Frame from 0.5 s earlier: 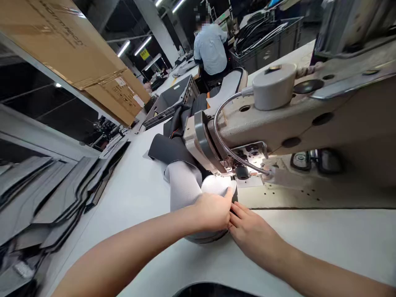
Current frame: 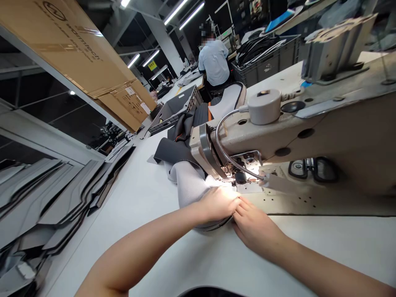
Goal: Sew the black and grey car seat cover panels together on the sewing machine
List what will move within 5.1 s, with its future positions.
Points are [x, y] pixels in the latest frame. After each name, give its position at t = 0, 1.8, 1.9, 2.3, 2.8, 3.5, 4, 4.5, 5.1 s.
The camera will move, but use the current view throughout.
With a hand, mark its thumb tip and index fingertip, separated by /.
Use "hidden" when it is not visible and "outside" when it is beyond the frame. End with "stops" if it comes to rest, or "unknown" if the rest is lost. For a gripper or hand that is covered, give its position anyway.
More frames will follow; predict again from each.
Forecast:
black and grey car seat cover: [191, 165] [157, 197] [149, 209] [171, 221] [172, 210] [176, 201] [178, 197] [177, 194] [173, 192]

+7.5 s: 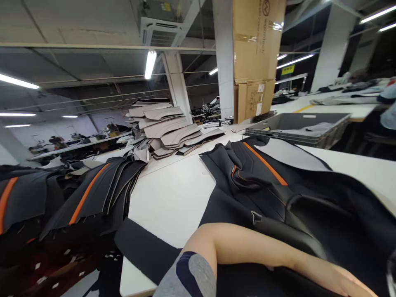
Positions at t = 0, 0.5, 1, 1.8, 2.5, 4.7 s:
black and grey car seat cover: [278, 210] [273, 210] [285, 212] [283, 213] [281, 204] [226, 216]
left hand: outside outside [389, 276]/[391, 277] outside [360, 266]/[362, 269] unknown

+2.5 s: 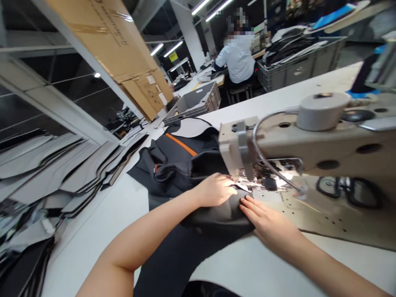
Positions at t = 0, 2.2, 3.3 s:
black and grey car seat cover: [186, 183] [146, 237] [167, 208]
right hand: [257, 219]/[241, 206] [199, 259]/[208, 248] [240, 264]/[235, 257]

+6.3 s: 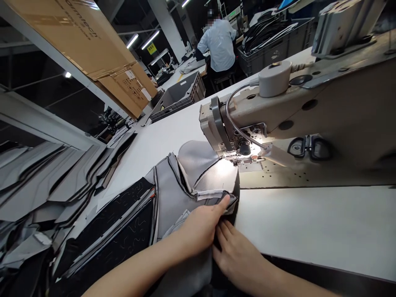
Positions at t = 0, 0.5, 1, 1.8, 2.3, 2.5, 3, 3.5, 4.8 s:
black and grey car seat cover: [164, 219] [167, 216] [169, 215] [172, 210] [176, 196] [177, 188] [178, 188] [177, 190] [174, 194]
left hand: [213, 225]/[228, 198] [238, 224]/[221, 204] [215, 212]/[223, 196] [225, 207]/[238, 205] [224, 187]/[238, 180] [226, 178]/[236, 176] [229, 177]/[236, 175] [228, 177]/[234, 173] [232, 177]/[240, 169]
right hand: [213, 252]/[210, 238] [220, 243]/[210, 231] [225, 250]/[218, 233] [227, 246]/[225, 235] [237, 219]/[225, 206] [243, 206]/[229, 198] [244, 202]/[230, 195] [250, 175]/[239, 168] [246, 201]/[238, 203]

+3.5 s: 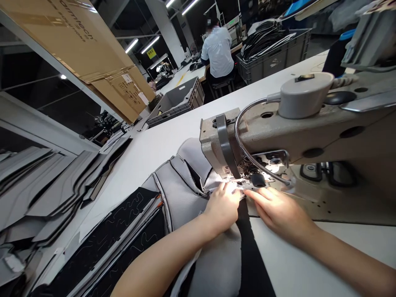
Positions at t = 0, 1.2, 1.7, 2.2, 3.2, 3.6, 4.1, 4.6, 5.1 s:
black and grey car seat cover: [173, 216] [169, 220] [167, 226] [165, 233] [174, 220] [175, 219] [174, 214] [175, 208] [175, 209]
right hand: [259, 200]/[246, 190] [256, 234]/[246, 235] unknown

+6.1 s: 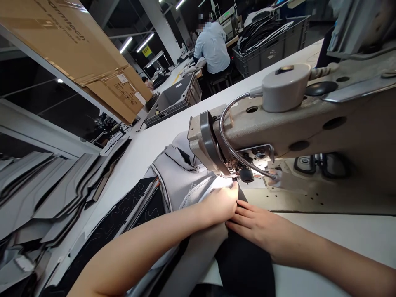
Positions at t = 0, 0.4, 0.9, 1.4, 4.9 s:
black and grey car seat cover: [172, 205] [171, 217] [161, 209] [167, 209] [176, 204]
left hand: [229, 200]/[235, 181] [219, 253]/[218, 211] [209, 241]/[223, 215] [224, 236]/[232, 193] [237, 212]/[235, 182]
right hand: [256, 244]/[225, 225] [255, 242]/[233, 234] [232, 268]/[212, 239] [229, 287]/[211, 252] unknown

